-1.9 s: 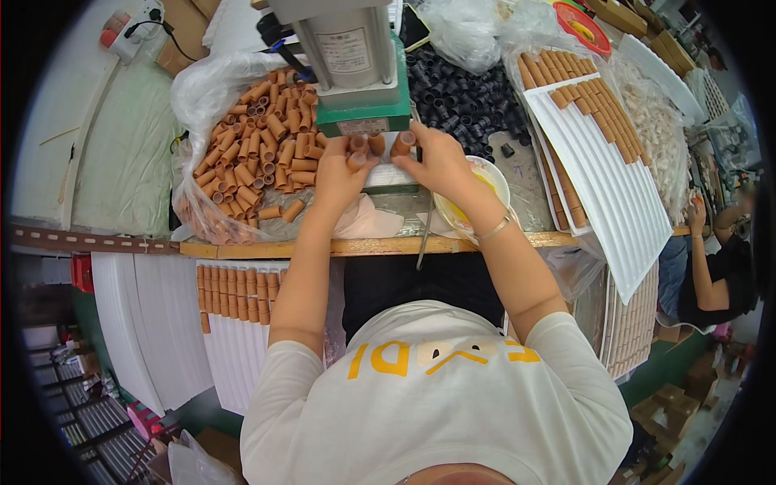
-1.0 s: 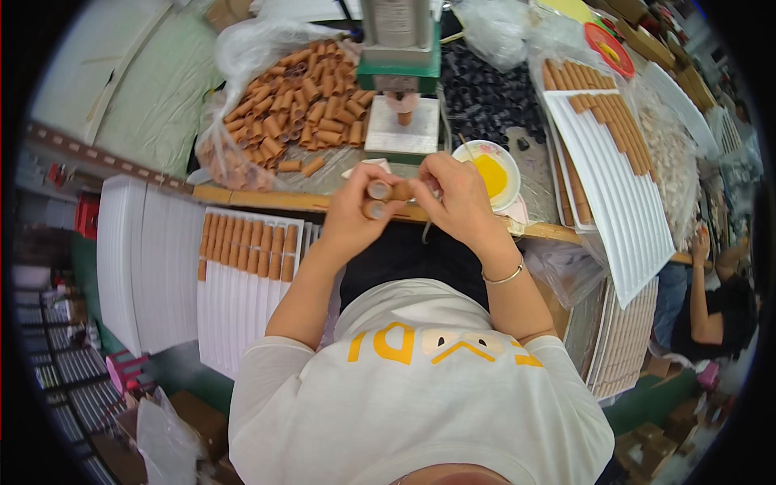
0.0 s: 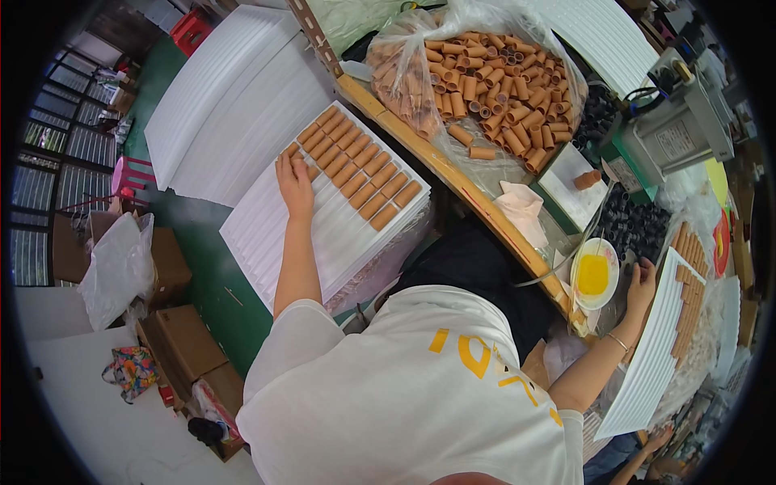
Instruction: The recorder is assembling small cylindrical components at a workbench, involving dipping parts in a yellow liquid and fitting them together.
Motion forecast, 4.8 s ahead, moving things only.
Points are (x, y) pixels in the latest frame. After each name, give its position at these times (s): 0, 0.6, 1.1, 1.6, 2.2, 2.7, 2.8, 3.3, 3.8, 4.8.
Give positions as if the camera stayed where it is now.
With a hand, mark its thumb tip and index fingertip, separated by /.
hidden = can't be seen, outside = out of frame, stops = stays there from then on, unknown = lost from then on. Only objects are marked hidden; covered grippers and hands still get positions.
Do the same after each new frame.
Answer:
brown tube sleeve: (460, 135) (460, 135) (453, 136) (577, 226) (595, 236) (592, 215) (591, 212) (592, 230) (545, 169) (545, 197)
black plastic insert: (630, 269) (620, 284) (611, 297) (590, 270) (587, 244) (589, 227) (589, 225) hidden hidden hidden
brown tube cap: (680, 274) (680, 274) (680, 274) (680, 274) (680, 274) (678, 272) (636, 256) (593, 225) (554, 157) (551, 190)
left hand: (300, 160)/(287, 152) (282, 161)/(275, 150) (449, 140)/(459, 133) (570, 217)/(579, 221) (590, 235)/(597, 234) (590, 216)/(589, 200) (590, 215)/(590, 197) (575, 217)/(581, 196) (546, 172)/(555, 156) (466, 155)/(464, 136)
right hand: (638, 265)/(642, 261) (636, 284)/(641, 277) (616, 303)/(619, 303) (595, 284)/(601, 282) (658, 282)/(667, 288) (669, 276)/(676, 280) (636, 272)/(648, 268) (582, 237)/(598, 222) (576, 201)/(594, 193) (618, 250)/(624, 258)

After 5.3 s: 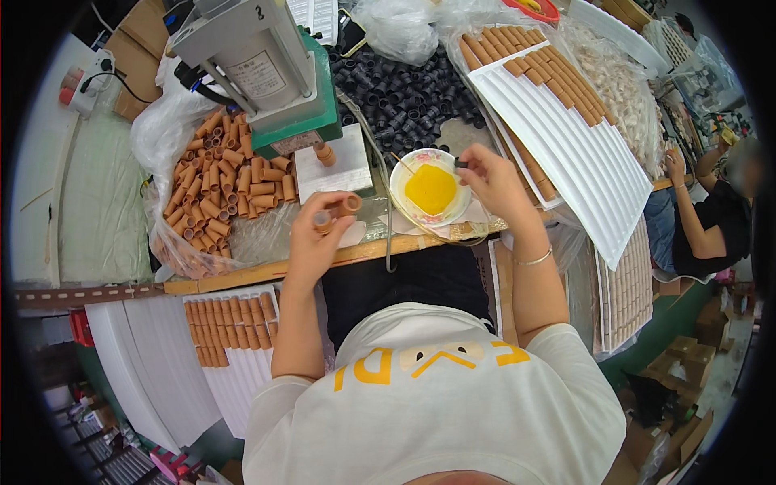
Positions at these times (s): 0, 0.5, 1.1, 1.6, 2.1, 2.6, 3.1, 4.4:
brown tube sleeve: (323, 224) (354, 220) (356, 211) (333, 203) (307, 180) (288, 235) (364, 276) hidden
brown tube sleeve: (347, 206) (378, 197) (381, 191) (354, 181) (358, 167) (315, 226) (368, 263) hidden
black plastic insert: (461, 162) (418, 187) (389, 182) (373, 172) hidden hidden hidden hidden
brown tube cap: (321, 218) (355, 213) (358, 205) (331, 197) (304, 173) (282, 226) (355, 283) hidden
brown tube cap: (514, 68) (514, 68) (520, 68) (429, 137) (361, 155) (310, 210) (363, 269) hidden
left hand: (351, 218)/(343, 195) (383, 211)/(377, 191) (383, 206)/(378, 184) (356, 194)/(352, 176) (329, 175)/(310, 163) (313, 230)/(293, 224) (377, 281)/(355, 278) (230, 360)/(219, 362)
right hand: (464, 174)/(460, 163) (425, 198)/(424, 190) (497, 86)/(509, 81) (440, 145)/(441, 125) (361, 178)/(366, 162) (348, 198)/(352, 159) (378, 264)/(371, 251) (441, 236)/(438, 235)

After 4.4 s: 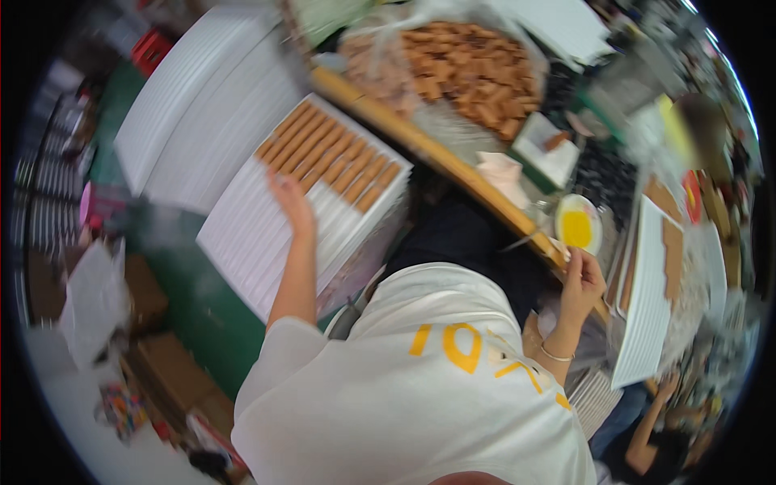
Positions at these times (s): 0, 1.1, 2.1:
left hand: (286, 180)/(269, 173) (454, 210)/(452, 204) (686, 197)/(686, 198)
right hand: (575, 250)/(570, 249) (534, 292)/(533, 304) (529, 285)/(535, 287)

